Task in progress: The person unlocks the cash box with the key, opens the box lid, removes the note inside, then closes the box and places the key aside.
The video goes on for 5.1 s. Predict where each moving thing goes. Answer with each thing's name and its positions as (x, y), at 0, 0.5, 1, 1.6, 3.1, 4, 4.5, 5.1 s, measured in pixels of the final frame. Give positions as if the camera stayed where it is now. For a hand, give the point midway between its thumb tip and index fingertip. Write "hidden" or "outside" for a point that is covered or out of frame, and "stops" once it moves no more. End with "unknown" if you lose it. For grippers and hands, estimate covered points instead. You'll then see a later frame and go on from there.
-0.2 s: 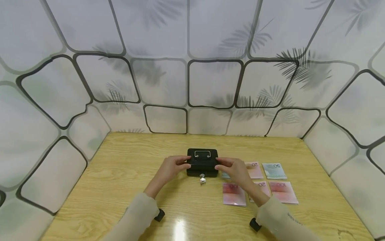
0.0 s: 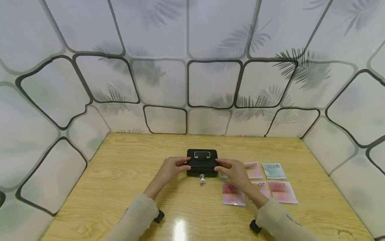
right hand: (215, 164) (214, 165) (214, 165) (218, 168) (200, 181) stops

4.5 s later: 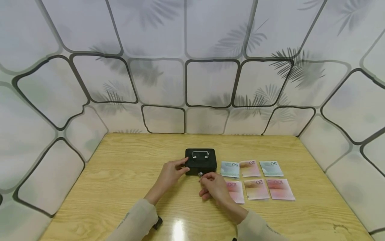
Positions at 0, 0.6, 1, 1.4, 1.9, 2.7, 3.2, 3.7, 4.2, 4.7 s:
small silver keys on a ring: (201, 178) (200, 178) (201, 178) (201, 177) (201, 177) (201, 183) (202, 187) (203, 189) (198, 199) (197, 201)
right hand: (201, 179) (199, 179) (199, 178) (198, 179) (198, 179) (199, 186) (200, 190) (201, 192) (199, 200) (198, 201)

